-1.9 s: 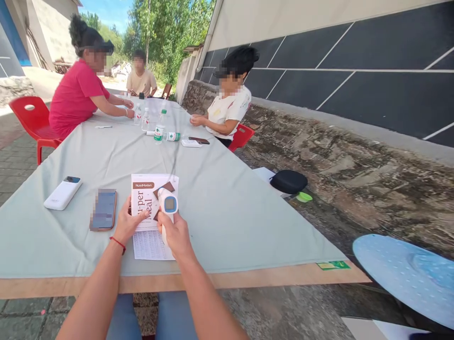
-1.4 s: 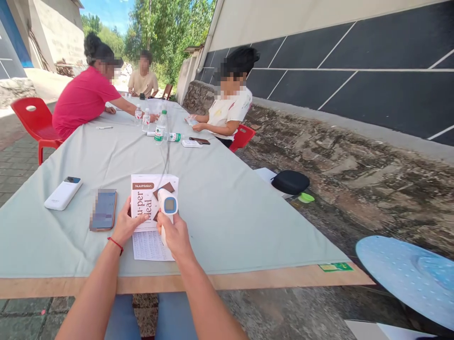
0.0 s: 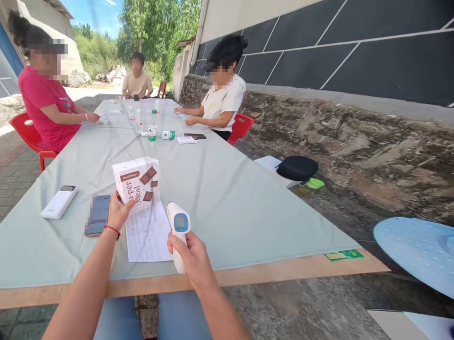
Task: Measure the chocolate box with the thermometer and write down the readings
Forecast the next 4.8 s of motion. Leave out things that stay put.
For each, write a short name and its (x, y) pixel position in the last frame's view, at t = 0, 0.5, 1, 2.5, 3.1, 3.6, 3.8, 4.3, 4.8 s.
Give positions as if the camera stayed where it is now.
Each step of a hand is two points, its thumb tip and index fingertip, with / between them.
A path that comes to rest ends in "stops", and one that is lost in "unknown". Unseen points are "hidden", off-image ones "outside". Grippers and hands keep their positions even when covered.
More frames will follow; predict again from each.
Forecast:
white and brown chocolate box: (138, 185) (136, 172) (145, 170) stops
white and blue infrared thermometer: (179, 231) (194, 233) (191, 235) (200, 215) stops
black pen: hidden (173, 228) (173, 228) (185, 219) (183, 222) stops
left hand: (136, 198)/(124, 191) (132, 188)/(114, 178) (138, 211)/(140, 207) (156, 229)/(156, 220) stops
right hand: (169, 235)/(170, 243) (185, 239)/(185, 245) (185, 238)/(186, 246) (166, 220)/(167, 219) (165, 224)/(165, 227) stops

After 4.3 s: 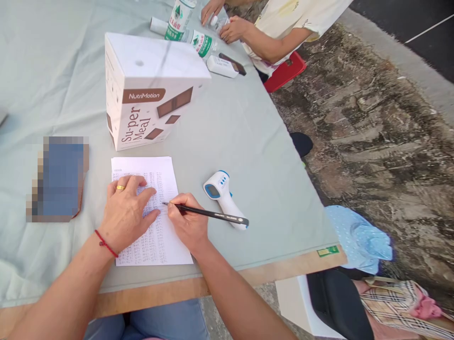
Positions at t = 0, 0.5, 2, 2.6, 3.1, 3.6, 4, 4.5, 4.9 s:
white and brown chocolate box: (153, 94) (153, 94) (153, 94) (153, 94) (153, 94) (133, 90) (129, 73) (144, 132) (141, 133)
white and blue infrared thermometer: (224, 199) (224, 199) (224, 199) (224, 199) (224, 199) (224, 199) (215, 185) (231, 158) (193, 153)
black pen: (206, 212) (206, 213) (208, 214) (204, 226) (205, 237) (244, 266) stops
left hand: (153, 207)/(153, 195) (154, 207)/(154, 195) (153, 206)/(153, 194) (143, 196)/(144, 187) (133, 176)/(117, 161) (135, 126)/(107, 97) (131, 109)/(107, 100) (131, 150)/(120, 141) (133, 153)/(119, 140)
right hand: (171, 205)/(172, 211) (172, 206)/(171, 211) (173, 205)/(174, 211) (190, 191)/(174, 174) (183, 189)/(171, 178) (201, 193)/(193, 178) (217, 197)/(224, 180) (214, 172)/(200, 170) (183, 165)/(171, 177)

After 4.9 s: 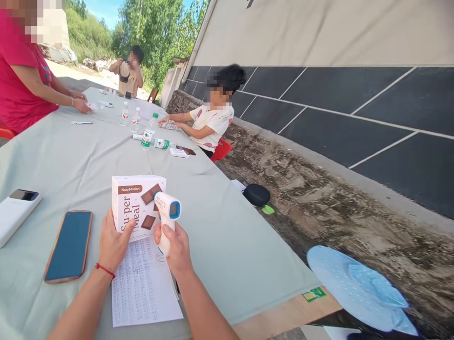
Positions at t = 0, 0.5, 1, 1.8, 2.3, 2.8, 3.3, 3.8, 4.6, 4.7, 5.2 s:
white and brown chocolate box: (138, 206) (139, 207) (139, 207) (140, 208) (130, 189) (138, 186) stops
white and blue infrared thermometer: (167, 217) (165, 217) (165, 217) (165, 221) (174, 221) (178, 227) (200, 249) (200, 241) (203, 248) stops
black pen: (192, 277) (192, 277) (192, 277) (192, 277) (192, 277) (192, 277) (192, 277) (192, 277) (191, 269) (188, 270) (184, 263)
left hand: (134, 218)/(124, 209) (135, 220)/(125, 212) (136, 220)/(125, 210) (135, 223)/(124, 213) (121, 215)/(102, 199) (136, 232)/(137, 225) (134, 233)/(133, 227) (140, 246)/(138, 231) (149, 257)/(148, 243) stops
right hand: (163, 225)/(159, 233) (158, 224)/(157, 235) (158, 224)/(153, 228) (160, 229)/(157, 238) (166, 228)/(164, 234) (172, 234)/(171, 242) (194, 257)/(189, 251) (197, 248)/(201, 237) (179, 253)/(170, 250) (173, 255)/(165, 251) (162, 262)/(163, 264)

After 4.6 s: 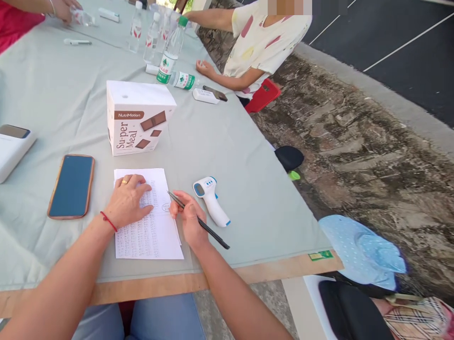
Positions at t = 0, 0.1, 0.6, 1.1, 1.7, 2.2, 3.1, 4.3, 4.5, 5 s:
white and brown chocolate box: (139, 118) (139, 118) (139, 118) (139, 118) (139, 118) (139, 118) (139, 118) (139, 118) (139, 118) (157, 116)
white and blue infrared thermometer: (211, 200) (211, 200) (211, 200) (211, 200) (211, 200) (211, 200) (211, 200) (205, 190) (202, 190) (212, 180)
black pen: (199, 220) (193, 219) (186, 210) (184, 210) (187, 211) (187, 211) (190, 212) (178, 218) stops
left hand: (150, 205)/(150, 192) (150, 205)/(150, 193) (151, 206)/(151, 193) (151, 206)/(152, 193) (151, 206)/(151, 193) (151, 206)/(151, 193) (151, 206)/(151, 193) (130, 174)/(117, 159) (127, 152)/(98, 134) (138, 132)/(121, 123)
right hand: (184, 203)/(174, 199) (177, 205)/(168, 200) (164, 210)/(165, 212) (163, 210)/(164, 213) (165, 210)/(165, 213) (166, 211)/(166, 214) (168, 210)/(168, 213) (200, 193)/(201, 180) (201, 195)/(212, 185) (206, 190)/(205, 187)

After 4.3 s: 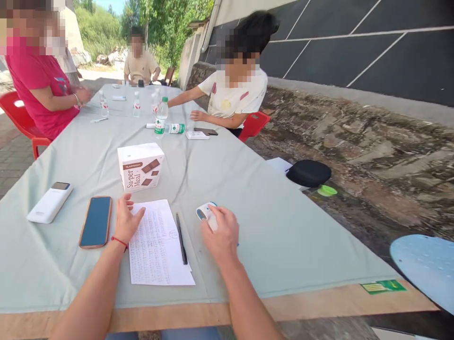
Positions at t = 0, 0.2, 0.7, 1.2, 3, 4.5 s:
white and brown chocolate box: (140, 167) (140, 167) (153, 167) (151, 186) hidden (144, 172)
white and blue infrared thermometer: (209, 216) (211, 217) (215, 208) (173, 193) (174, 204) (213, 220)
left hand: (143, 207)/(132, 196) (139, 190)/(118, 179) (144, 177)/(133, 171) (143, 196)/(139, 188) unknown
right hand: (205, 219)/(204, 207) (209, 223)/(219, 212) (208, 216)/(209, 213) (167, 199)/(163, 198) (169, 214)/(169, 220) (210, 226)/(214, 220)

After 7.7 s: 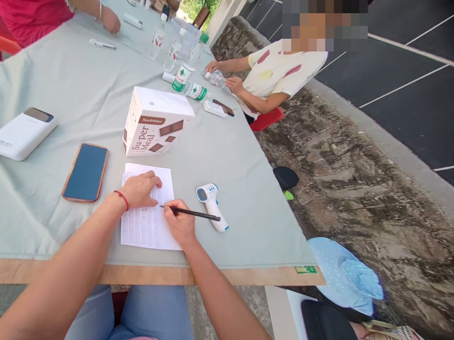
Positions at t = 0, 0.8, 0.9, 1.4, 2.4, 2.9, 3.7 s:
white and brown chocolate box: (157, 123) (157, 123) (157, 123) (157, 123) (157, 123) (157, 121) (161, 146)
white and blue infrared thermometer: (211, 206) (211, 206) (211, 206) (211, 206) (211, 206) (207, 195) (170, 190)
black pen: (190, 212) (191, 211) (191, 211) (191, 212) (179, 209) (177, 208) hidden
left hand: (154, 202)/(158, 189) (154, 202)/(158, 189) (154, 202)/(158, 189) (155, 202)/(159, 189) (146, 174)/(144, 169) (143, 144)/(131, 121) (144, 162)/(135, 149)
right hand: (166, 207)/(165, 209) (167, 207)/(166, 208) (167, 206)/(166, 208) (169, 207)/(167, 209) (189, 200)/(176, 190) (203, 203)/(215, 196) (160, 194)/(159, 202)

